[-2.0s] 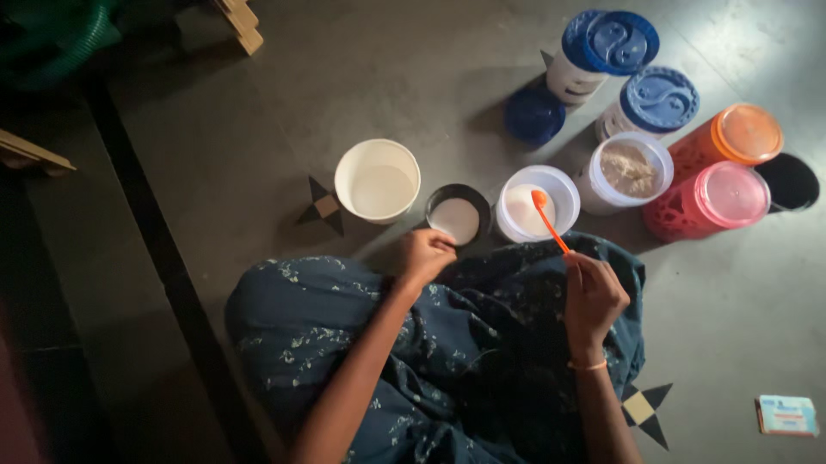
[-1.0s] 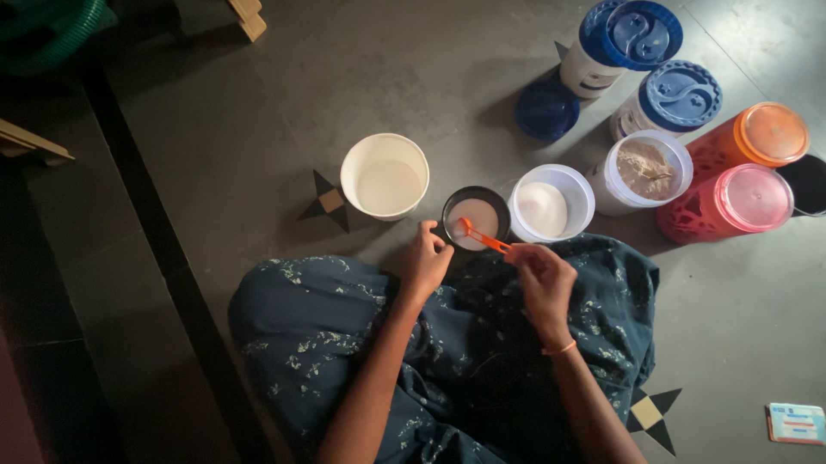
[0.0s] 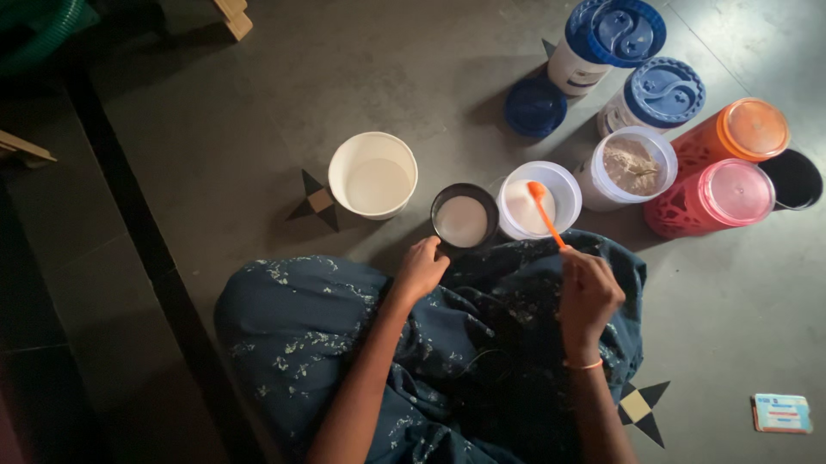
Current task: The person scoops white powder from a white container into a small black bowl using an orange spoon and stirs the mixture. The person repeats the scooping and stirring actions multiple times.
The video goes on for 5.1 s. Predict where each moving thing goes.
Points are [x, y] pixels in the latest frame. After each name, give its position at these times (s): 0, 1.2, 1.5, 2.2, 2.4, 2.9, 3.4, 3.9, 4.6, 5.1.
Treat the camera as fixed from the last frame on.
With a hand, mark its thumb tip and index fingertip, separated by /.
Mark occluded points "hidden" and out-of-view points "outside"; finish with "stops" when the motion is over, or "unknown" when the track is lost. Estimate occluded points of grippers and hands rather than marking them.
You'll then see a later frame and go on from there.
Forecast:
orange plastic spoon: [547, 219] [483, 234] [521, 228] [554, 222] [535, 218] [473, 241] [487, 234] [557, 223] [528, 223] [470, 239]
left hand: [443, 254]/[437, 238] [440, 260]/[424, 211] stops
right hand: [570, 257]/[570, 252] [519, 261]/[516, 251] [560, 260]/[558, 250] [570, 260]/[570, 252] [556, 261]/[554, 254] [497, 256]/[494, 247] [530, 258]/[525, 250] [587, 261]/[587, 251] [554, 260]/[557, 254] [496, 257]/[493, 249]

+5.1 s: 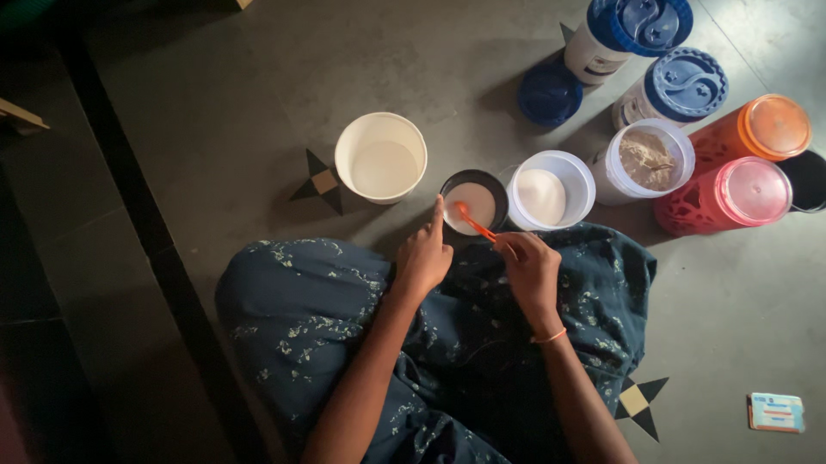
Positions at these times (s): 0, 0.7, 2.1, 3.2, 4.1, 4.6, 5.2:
orange plastic spoon: [478, 226] [536, 217] [475, 223] [573, 217] [500, 213] [487, 226] [568, 209]
right hand: [504, 245]/[501, 237] [581, 252]/[577, 241] [508, 241]/[502, 233] [593, 255]/[596, 249] [522, 238]/[519, 230] [536, 243]/[526, 233] [609, 248]/[610, 237]

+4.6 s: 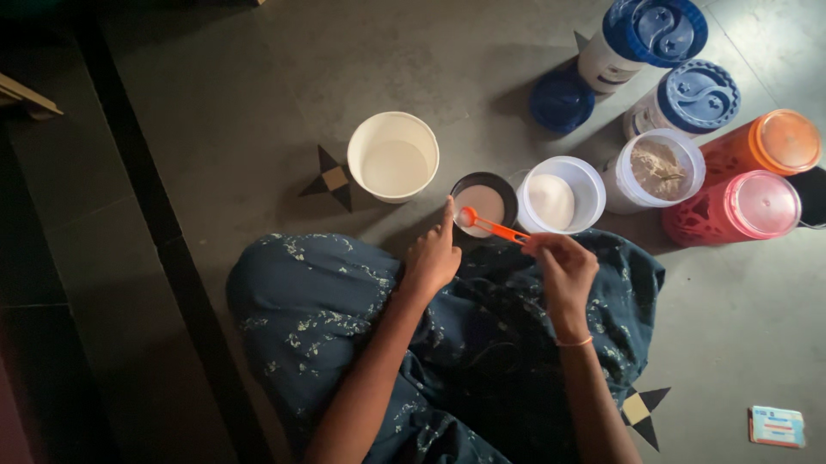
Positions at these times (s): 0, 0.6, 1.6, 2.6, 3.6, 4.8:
orange plastic spoon: [494, 228] [576, 214] [500, 222] [553, 221] [574, 222] [576, 226]
small black bowl: [483, 205] [483, 205] [483, 205] [483, 205] [480, 205] [464, 208]
left hand: [453, 250]/[446, 197] [453, 249]/[447, 196] [453, 250]/[446, 197] [454, 251]/[446, 197] [457, 206]/[447, 198] [435, 210]/[429, 198]
right hand: [543, 247]/[533, 237] [615, 254]/[616, 243] [523, 246]/[522, 240] [596, 257]/[594, 248] [593, 264]/[596, 256] [597, 263]/[601, 259]

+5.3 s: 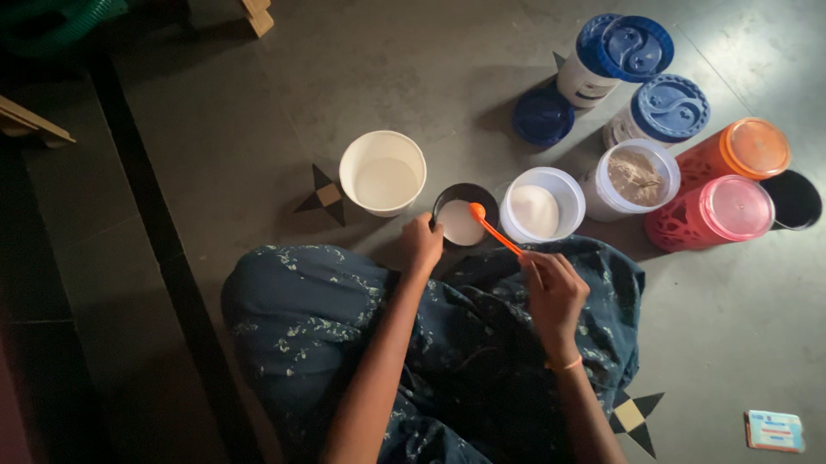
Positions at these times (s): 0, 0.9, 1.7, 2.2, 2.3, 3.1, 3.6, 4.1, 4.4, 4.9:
orange plastic spoon: [497, 233] [483, 233] [516, 221] [546, 226] [541, 220] [473, 220] [486, 225] [537, 227] [553, 233] [554, 217]
left hand: [441, 222]/[434, 221] [433, 220]/[437, 213] [434, 221]/[435, 213] [430, 231]/[433, 220] [432, 228]/[433, 218] [433, 217]/[431, 206] [426, 215]/[421, 204] [430, 228]/[424, 218] stops
right hand: [528, 258]/[530, 253] [503, 254]/[505, 241] [549, 254]/[547, 243] [566, 259]/[566, 249] [563, 254]/[563, 243] [495, 248]/[490, 232] [520, 248]/[513, 237] [567, 264]/[564, 248] [571, 275]/[572, 256] [568, 259]/[566, 245]

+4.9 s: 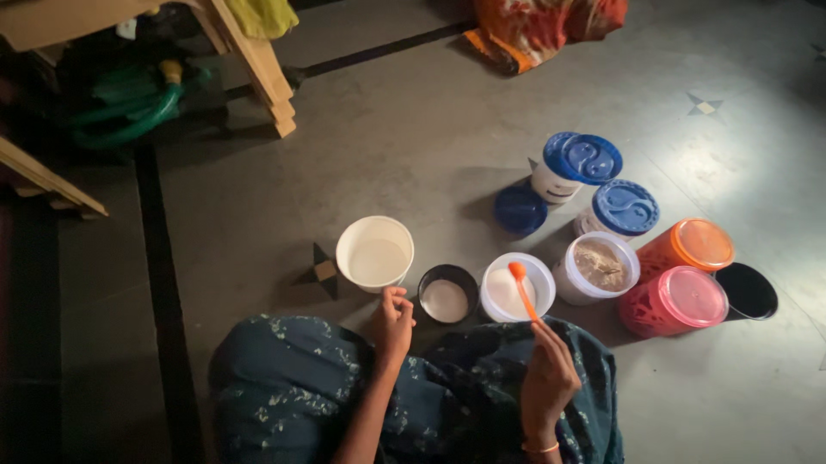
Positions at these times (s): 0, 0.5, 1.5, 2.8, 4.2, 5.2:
orange plastic spoon: [525, 295] [450, 296] [519, 287] [437, 306] [527, 286] [489, 298]
right hand: [540, 337]/[537, 323] [471, 329]/[464, 310] [550, 327]/[546, 311] [460, 331]/[456, 318] [538, 332]/[536, 317] [521, 332]/[515, 318]

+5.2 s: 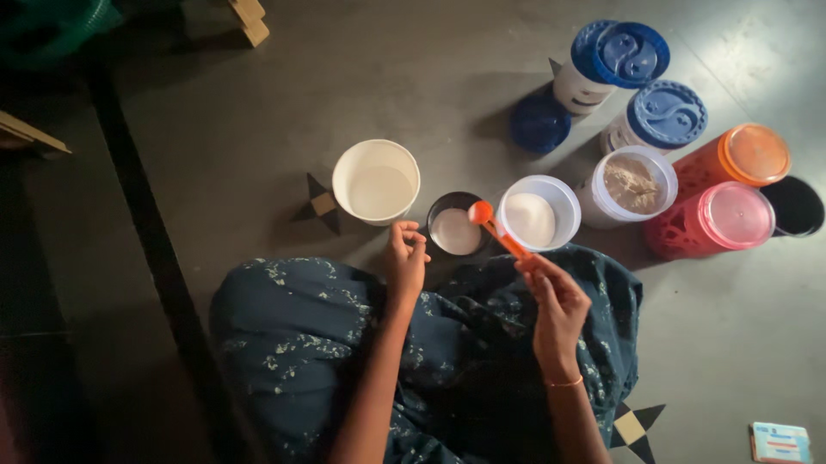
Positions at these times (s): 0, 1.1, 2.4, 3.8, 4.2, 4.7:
orange plastic spoon: [503, 237] [450, 238] [566, 227] [569, 229] [558, 223] [451, 248]
right hand: [538, 272]/[533, 258] [476, 264]/[470, 250] [581, 273]/[579, 257] [585, 274]/[589, 257] [572, 270]/[572, 258] [482, 270]/[477, 259]

